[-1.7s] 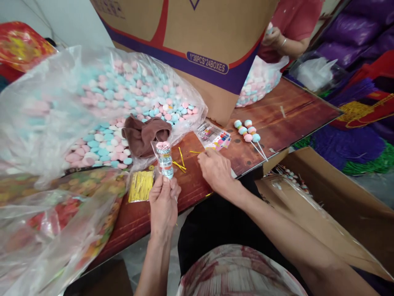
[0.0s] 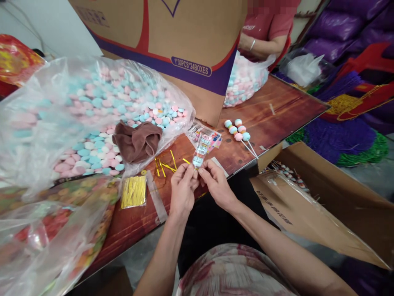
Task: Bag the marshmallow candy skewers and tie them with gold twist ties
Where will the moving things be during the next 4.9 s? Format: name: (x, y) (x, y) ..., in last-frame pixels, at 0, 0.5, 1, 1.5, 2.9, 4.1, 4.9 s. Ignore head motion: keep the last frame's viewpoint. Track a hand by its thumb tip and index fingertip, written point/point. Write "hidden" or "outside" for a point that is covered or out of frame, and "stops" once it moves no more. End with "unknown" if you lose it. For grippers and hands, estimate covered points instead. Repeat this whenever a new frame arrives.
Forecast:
bagged marshmallow skewer with blue bottom candy: (201, 151) (203, 154) (200, 149) (207, 145) (241, 158) hidden hidden
clear printed candy bag: hidden hidden hidden hidden hidden (222, 157) (209, 154)
gold twist tie: (187, 162) (197, 167) (207, 171) (213, 168) hidden hidden hidden
left hand: (196, 164)/(192, 172) (200, 166)/(198, 170) (203, 168)/(199, 168) (205, 162)/(207, 164) (258, 173)/(256, 182) (218, 156)/(219, 166) (208, 149)/(202, 151)
right hand: (200, 168)/(202, 173) (204, 169)/(206, 173) (212, 169)/(203, 170) (216, 166)/(209, 169) (261, 188)/(253, 192) (224, 150)/(226, 157) (228, 150)/(231, 168)

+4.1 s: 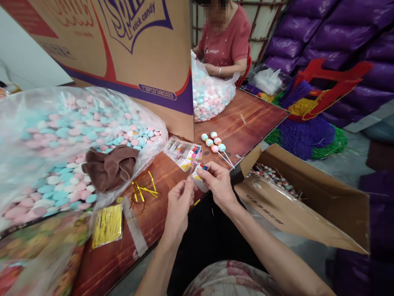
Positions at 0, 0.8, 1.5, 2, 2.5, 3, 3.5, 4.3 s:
marshmallow skewer with pink bottom candy: (211, 145) (211, 145) (214, 151) (209, 174) (203, 179) stops
clear printed candy bag: (197, 175) (184, 174) (175, 170) (178, 169) (174, 173) stops
left hand: (193, 175)/(196, 184) (182, 169)/(177, 172) (166, 167)/(169, 169) (167, 163)/(170, 167) (176, 166)/(175, 171) (175, 165)/(176, 171) (176, 168)/(177, 174) (182, 168)/(186, 168)
right hand: (198, 168)/(202, 174) (201, 168)/(208, 184) (226, 160)/(221, 161) (233, 182)/(228, 186) (225, 186)/(221, 192) (222, 189)/(220, 195) (219, 188)/(220, 195) (219, 189)/(216, 194)

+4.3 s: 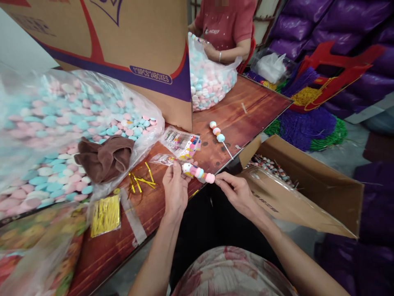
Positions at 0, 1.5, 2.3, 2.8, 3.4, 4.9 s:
marshmallow skewer with pink bottom candy: (199, 173) (201, 172) (193, 174) (193, 175) (186, 172) (188, 171)
left hand: (179, 159)/(183, 159) (188, 159)/(194, 165) (178, 153)/(188, 156) (182, 157)/(191, 161) (194, 162)/(196, 165) (187, 159)/(194, 164)
right hand: (217, 180)/(214, 185) (221, 180)/(219, 186) (211, 185)/(208, 190) (211, 185)/(207, 190) (202, 185)/(199, 192) (205, 181)/(200, 186)

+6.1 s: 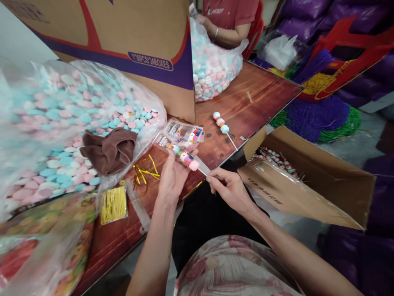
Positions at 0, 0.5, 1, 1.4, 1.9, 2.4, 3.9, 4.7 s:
marshmallow skewer with pink bottom candy: (185, 158) (184, 162) (185, 161) (194, 156) (194, 157) (191, 160) (184, 158) (179, 155)
clear printed candy bag: (173, 149) (171, 154) (171, 154) (184, 148) (185, 150) (180, 152) (179, 152) (176, 150)
left hand: (171, 146)/(184, 146) (176, 149)/(179, 152) (181, 151)/(183, 154) (192, 158)/(192, 161) (195, 161)/(195, 164) (194, 165)/(192, 171) (189, 156)/(195, 159) (189, 157)/(195, 164)
right hand: (208, 177)/(209, 184) (211, 177)/(212, 185) (207, 176)/(202, 177) (210, 170)/(206, 172) (208, 171)/(205, 174) (208, 174)/(202, 177) (197, 175)/(199, 184) (194, 180)/(197, 188)

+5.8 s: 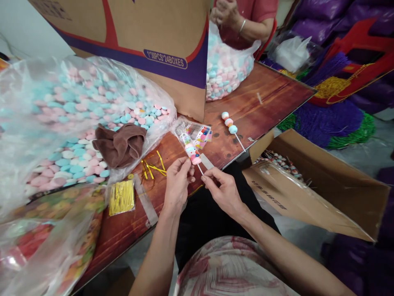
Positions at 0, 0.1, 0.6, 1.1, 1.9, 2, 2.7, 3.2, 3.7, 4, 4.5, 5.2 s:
marshmallow skewer with pink bottom candy: (191, 150) (191, 150) (192, 149) (191, 150) (189, 150) (189, 148) (179, 150) (168, 153) (120, 176) (128, 171) (154, 158) (180, 150)
clear printed candy bag: (187, 144) (188, 144) (190, 145) (189, 146) (189, 151) (190, 149) (179, 150) (168, 153) (120, 176) (128, 171) (154, 158) (180, 149)
gold twist tie: (161, 160) (161, 160) (161, 160) (161, 160) (161, 160) (161, 160) (161, 160) (161, 160) (161, 160) (163, 164) (170, 164) (169, 164)
left hand: (195, 158)/(193, 161) (195, 158)/(193, 162) (197, 160)/(194, 159) (193, 164)/(195, 158) (200, 170)/(202, 172) (197, 170)/(199, 173) (196, 159)/(201, 161) (186, 169)/(192, 163) (134, 188)/(139, 185) (136, 185)/(138, 191) (154, 173)/(151, 175) (177, 168)/(178, 173)
right hand: (203, 177)/(205, 184) (203, 177)/(205, 184) (205, 174)/(206, 181) (205, 174)/(207, 182) (206, 170)/(206, 176) (207, 169)/(206, 175) (201, 178)/(201, 188) (187, 166)/(193, 178) (160, 162)/(158, 163) (156, 153)/(155, 155) (167, 160)/(175, 158) (183, 169)/(184, 174)

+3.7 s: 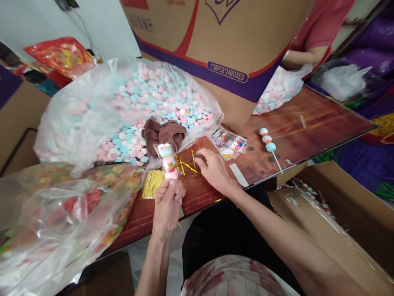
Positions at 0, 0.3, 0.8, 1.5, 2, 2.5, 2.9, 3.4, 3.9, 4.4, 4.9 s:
marshmallow skewer with pink bottom candy: (169, 163) (174, 160) (195, 155) (223, 153) (236, 159) (241, 161) (234, 156) (240, 152) (254, 165) (297, 160) (390, 168)
clear printed candy bag: (169, 163) (174, 160) (195, 155) (223, 152) (237, 158) (241, 159) (235, 154) (241, 150) (266, 154) (296, 159) (390, 168)
gold twist tie: (193, 159) (195, 162) (210, 164) (209, 163) (217, 168) (227, 173) (233, 177) (236, 175) hidden hidden hidden
left hand: (178, 177)/(180, 175) (179, 175)/(177, 181) (193, 169)/(189, 169) (218, 169)/(216, 174) (230, 177)/(225, 178) (233, 176)/(233, 173) (234, 171)/(230, 177) (240, 171)/(235, 174) (247, 165)/(249, 180) (318, 188)/(314, 192) (247, 143)/(245, 137)
right hand: (197, 160)/(195, 160) (191, 151)/(191, 153) (211, 159)/(216, 159) (222, 172)/(221, 177) (230, 175)/(228, 175) unknown

